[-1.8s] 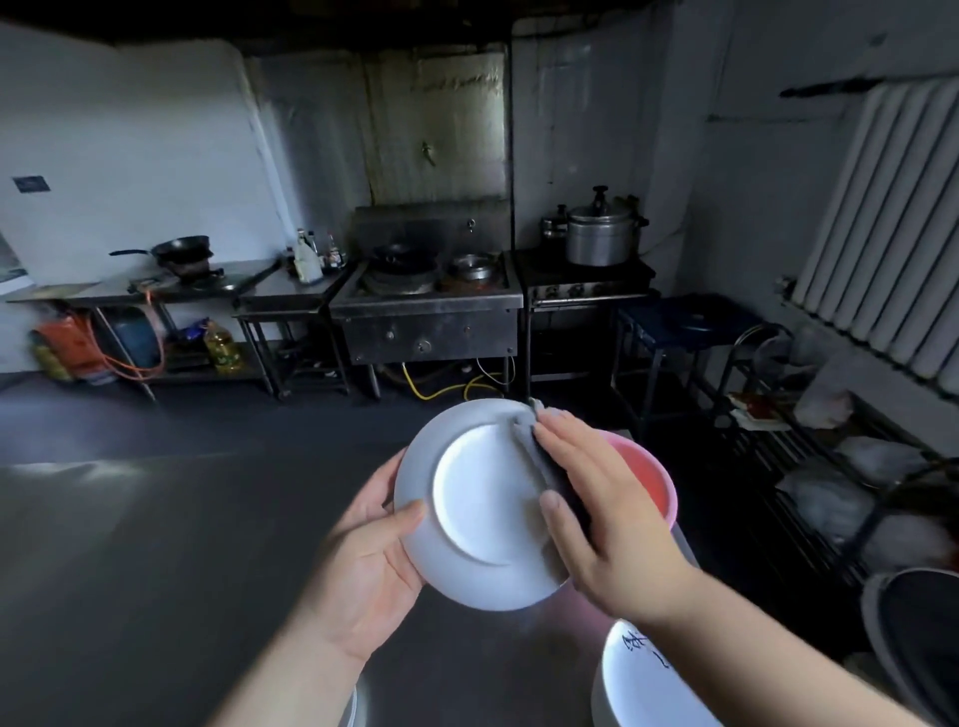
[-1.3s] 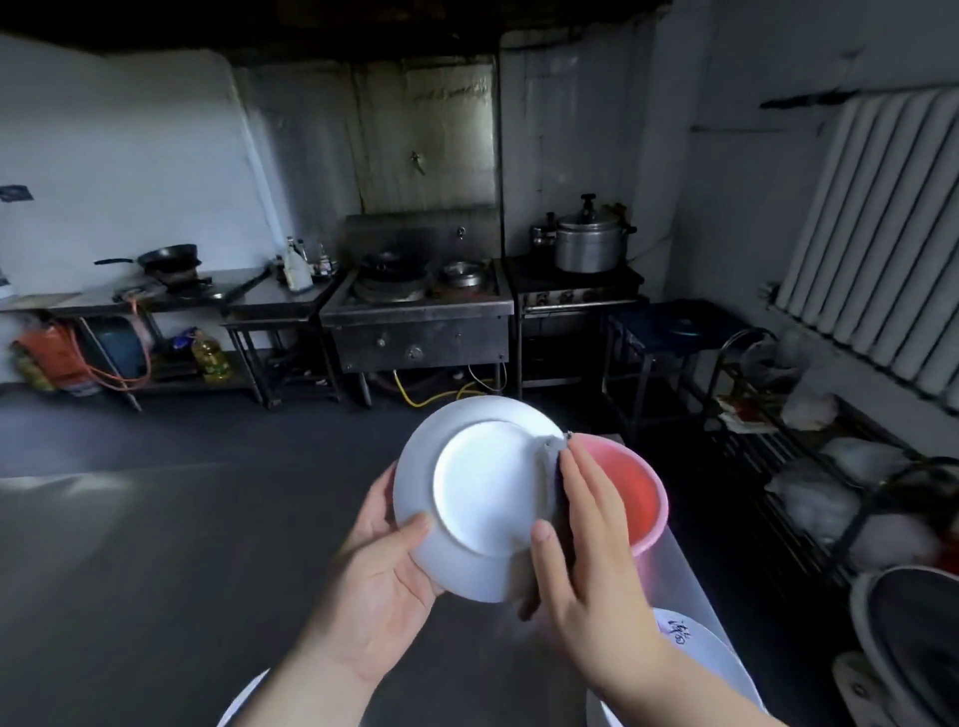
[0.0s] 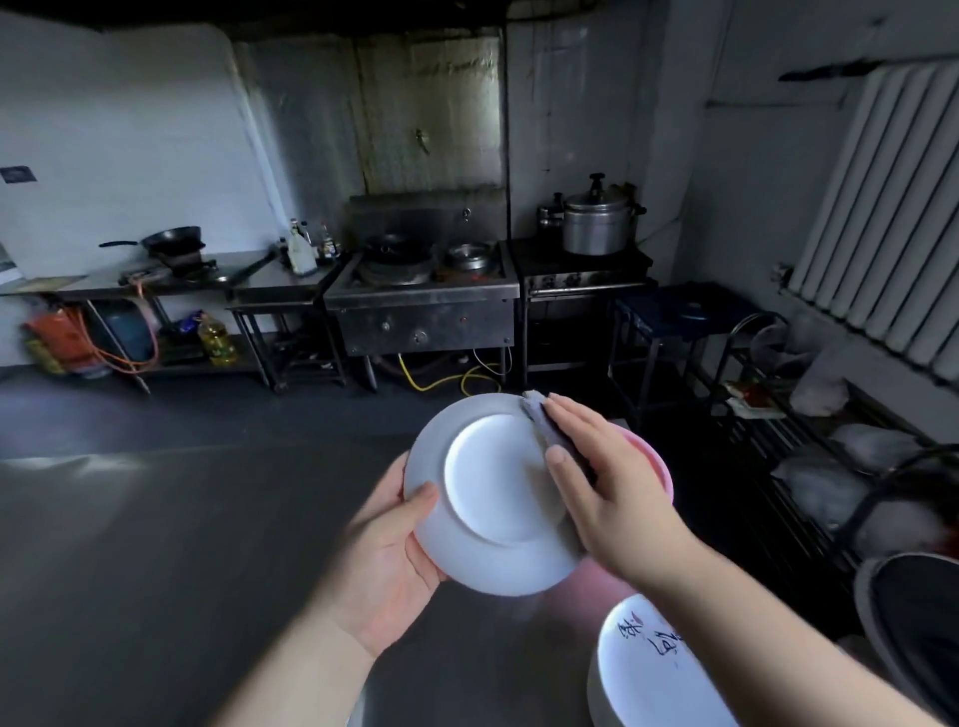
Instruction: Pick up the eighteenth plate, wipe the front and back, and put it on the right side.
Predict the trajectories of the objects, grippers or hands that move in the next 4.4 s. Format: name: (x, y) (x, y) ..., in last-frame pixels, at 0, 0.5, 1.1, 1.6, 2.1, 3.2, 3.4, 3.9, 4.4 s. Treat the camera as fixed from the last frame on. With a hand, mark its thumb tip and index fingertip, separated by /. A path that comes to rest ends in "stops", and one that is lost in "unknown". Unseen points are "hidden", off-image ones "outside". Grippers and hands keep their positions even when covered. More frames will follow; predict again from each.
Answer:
white plate with black calligraphy: (501, 495) (487, 454) (481, 494) (555, 545) (677, 637) (676, 674) (676, 676) (693, 670) (693, 670)
white plate with black calligraphy: (272, 698) (272, 698) (272, 698) (272, 698) (272, 698) (272, 698) (272, 698) (272, 698) (297, 714)
gray wiping cloth: (554, 436) (552, 478) (544, 472) (639, 529) (826, 705) (781, 691) (776, 682) (578, 622) (376, 674)
left hand: (441, 488)/(458, 439) (454, 482)/(442, 426) (438, 490)/(442, 445) (512, 537)/(516, 493) (656, 608)/(647, 567) (622, 650)/(607, 634) (623, 652)/(607, 637) (445, 647)/(434, 637) outside/(227, 722)
right hand: (552, 453)/(551, 402) (540, 504)/(568, 436) (534, 477)/(549, 420) (630, 493)/(617, 517) (759, 610)/(779, 677) (764, 658)/(745, 633) (754, 650)/(745, 621) (559, 623)/(565, 608) (363, 672)/(381, 678)

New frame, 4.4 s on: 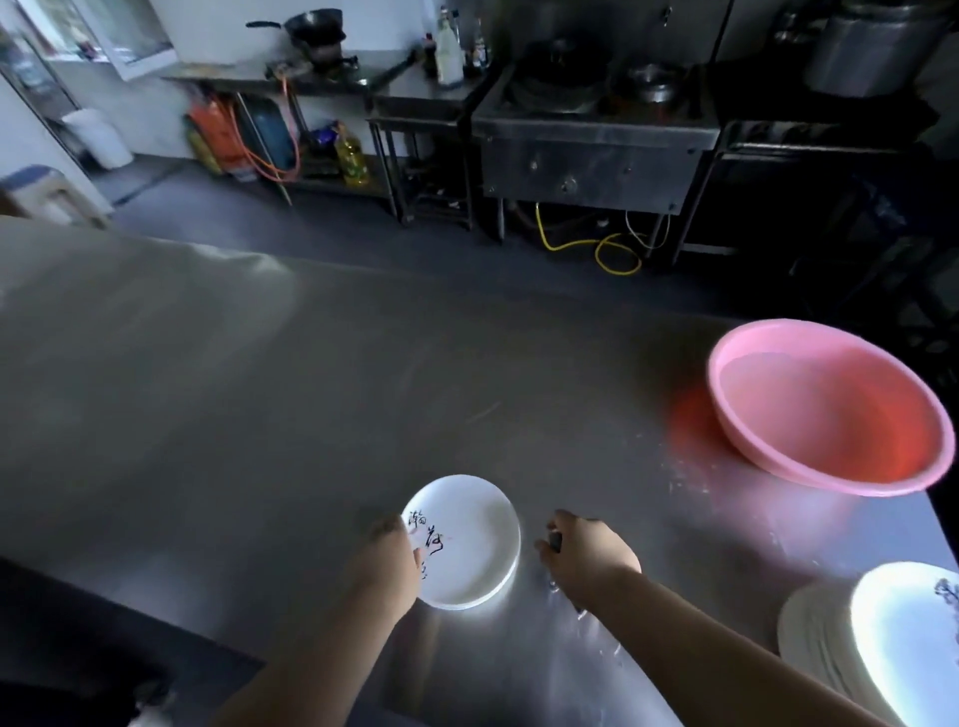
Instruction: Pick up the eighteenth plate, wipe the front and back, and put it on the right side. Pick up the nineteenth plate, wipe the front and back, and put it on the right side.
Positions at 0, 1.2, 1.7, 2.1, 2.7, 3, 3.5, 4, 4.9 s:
white plate with black calligraphy: (460, 540) (600, 638) (615, 643) (621, 642) (619, 643) (619, 643) (621, 649) (617, 654) (618, 639)
gray wiping cloth: (554, 541) (682, 691) (660, 622) (622, 593) (628, 653) (652, 632) (667, 678) (632, 581) (685, 662)
left hand: (418, 545)/(403, 529) (538, 642)/(542, 617) (569, 664)/(557, 598) (576, 675)/(557, 603) (569, 676)/(556, 603) (570, 676)/(556, 602) (563, 674)/(556, 602) (551, 676)/(557, 602) (576, 684)/(559, 608)
right hand: (542, 536)/(558, 546) (674, 669)/(674, 659) (648, 627)/(648, 595) (580, 657)/(598, 584) outside/(601, 689) (623, 704)/(624, 614) outside/(641, 693) (669, 638)/(616, 603) outside/(656, 666)

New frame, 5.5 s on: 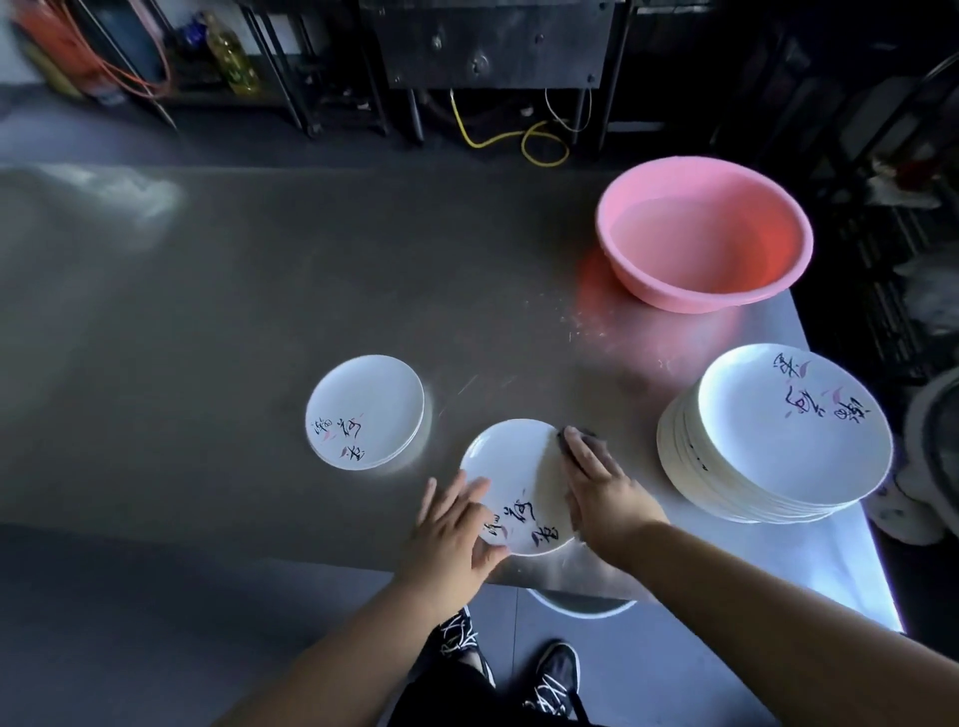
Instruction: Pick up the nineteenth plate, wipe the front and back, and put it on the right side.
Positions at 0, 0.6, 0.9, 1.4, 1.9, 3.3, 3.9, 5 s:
white plate with black calligraphy: (524, 487) (526, 468) (521, 468) (525, 470) (517, 371) (645, 164) (674, 53) outside
gray wiping cloth: (578, 448) (582, 445) (561, 533) (589, 521) (588, 420) (706, 23) (773, 112) outside
left hand: (503, 543)/(484, 528) (503, 526)/(507, 518) (530, 540)/(507, 519) (486, 478)/(464, 473) (439, 337)/(452, 360) (568, 154)/(587, 107) (575, 66)/(589, 2) outside
right hand: (571, 495)/(567, 430) (570, 495)/(568, 432) (559, 552)/(551, 520) (576, 481)/(585, 513) (603, 355)/(598, 385) (630, 181)/(691, 33) (757, 158)/(805, 23) outside

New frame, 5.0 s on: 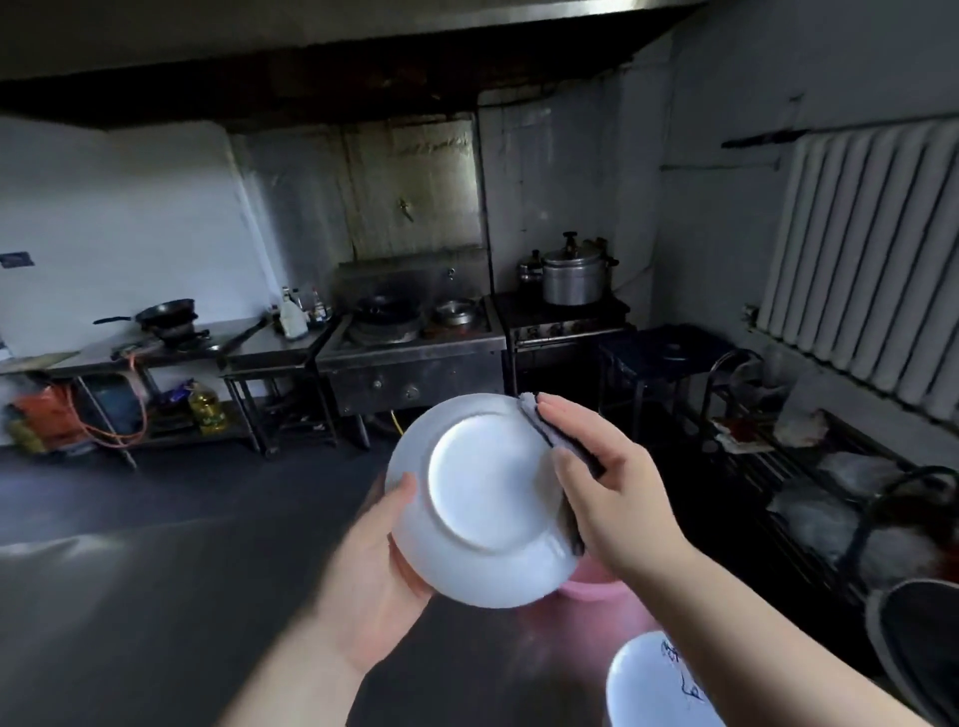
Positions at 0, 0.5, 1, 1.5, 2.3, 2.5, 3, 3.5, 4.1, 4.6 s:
white plate with black calligraphy: (487, 501) (478, 510) (487, 525) (477, 509) (621, 640) (666, 660) (696, 700) (688, 724) (700, 716) (700, 716)
gray wiping cloth: (560, 450) (547, 469) (551, 466) (538, 478) (744, 691) (792, 722) (801, 696) (783, 721) (612, 675) outside
left hand: (427, 481)/(448, 446) (430, 515)/(433, 467) (425, 516)/(436, 469) (441, 524)/(432, 481) (579, 624)/(580, 580) (639, 633)/(627, 604) (631, 675)/(648, 686) (625, 698)/(620, 680) (493, 713)/(478, 692) outside
right hand: (559, 453)/(537, 408) (534, 489)/(545, 424) (553, 467)/(531, 427) (524, 499)/(546, 445) (708, 616)/(733, 676) (756, 619)/(771, 723) (778, 688)/(767, 663) (767, 708)/(751, 679) (591, 677)/(588, 635) outside

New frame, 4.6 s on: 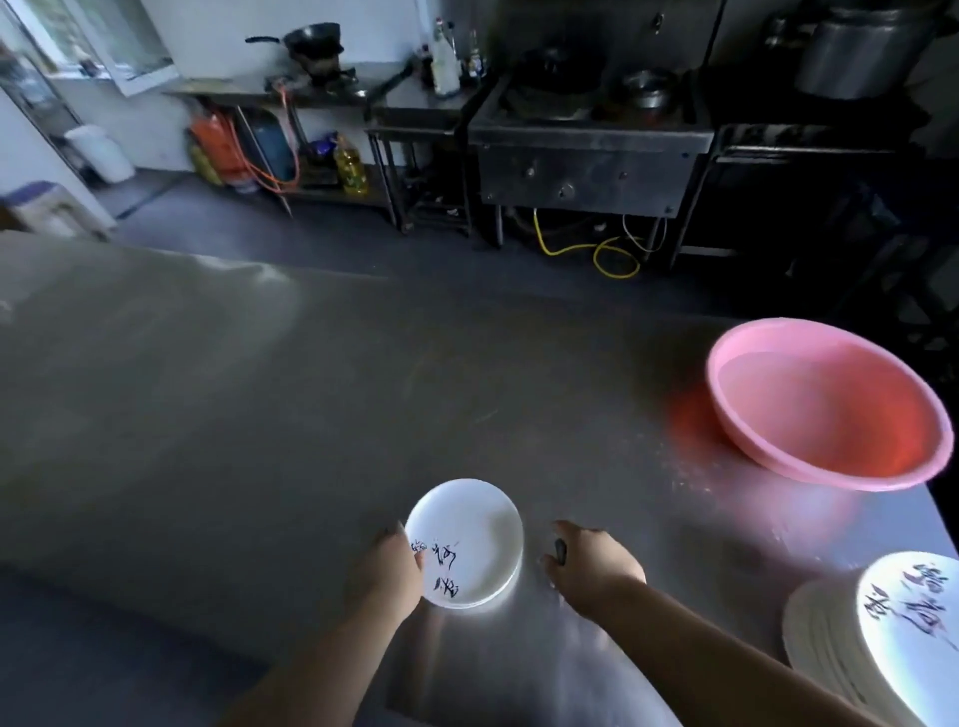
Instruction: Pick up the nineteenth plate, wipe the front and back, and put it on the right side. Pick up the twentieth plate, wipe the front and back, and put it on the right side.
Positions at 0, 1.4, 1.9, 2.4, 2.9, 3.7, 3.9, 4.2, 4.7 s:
white plate with black calligraphy: (465, 543) (612, 646) (639, 653) (637, 651) stops
gray wiping cloth: (560, 552) (697, 671) (732, 671) (636, 608) (650, 602) (690, 631) (629, 567) (642, 579) (684, 617)
left hand: (421, 547)/(401, 541) (556, 642)/(545, 627) (584, 659)/(560, 606) (585, 684)/(571, 612) stops
right hand: (548, 554)/(563, 557) (685, 680)/(701, 679) (723, 665)/(737, 677) (615, 683)/(629, 599) (619, 678)/(640, 597) outside/(678, 652) (642, 647)/(626, 586) (657, 655)/(640, 578) (667, 698)/(678, 618)

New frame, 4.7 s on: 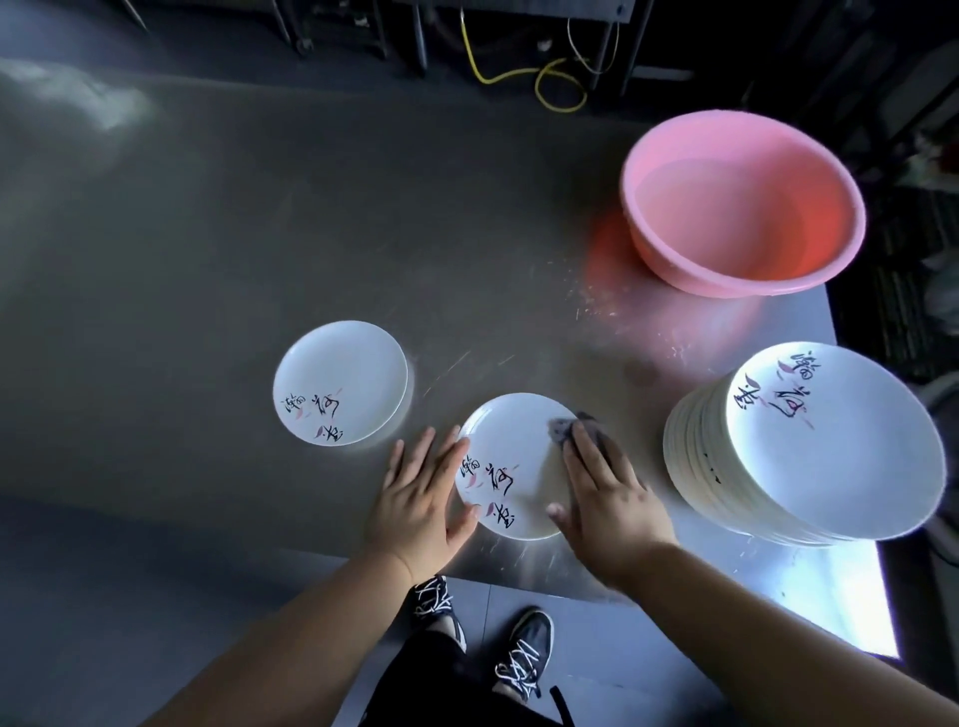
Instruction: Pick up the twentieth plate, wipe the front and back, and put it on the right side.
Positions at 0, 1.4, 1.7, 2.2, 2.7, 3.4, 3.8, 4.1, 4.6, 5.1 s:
white plate with black calligraphy: (523, 466) (509, 473) (506, 466) (513, 468) (517, 460) (517, 458) (516, 457) (514, 439) (502, 292) (504, 179)
gray wiping cloth: (574, 433) (569, 477) (566, 434) (572, 437) (584, 445) (568, 511) (577, 508) (569, 484) (629, 307) (467, 125)
left hand: (471, 502)/(459, 438) (484, 543)/(474, 533) (488, 534)/(494, 528) (483, 531)/(478, 495) (496, 528)/(500, 499) (501, 522)/(500, 497) (466, 452)/(443, 451) (478, 406)/(452, 432) (432, 281)/(453, 240) (418, 170)/(442, 108)
right hand: (548, 504)/(569, 436) (523, 534)/(558, 469) (539, 484)/(561, 428) (551, 490)/(567, 432) (539, 504)/(567, 448) (552, 490)/(572, 511) (565, 467)/(584, 490) (590, 420)/(558, 484) (608, 286)/(614, 290) (390, 294)/(474, 143)

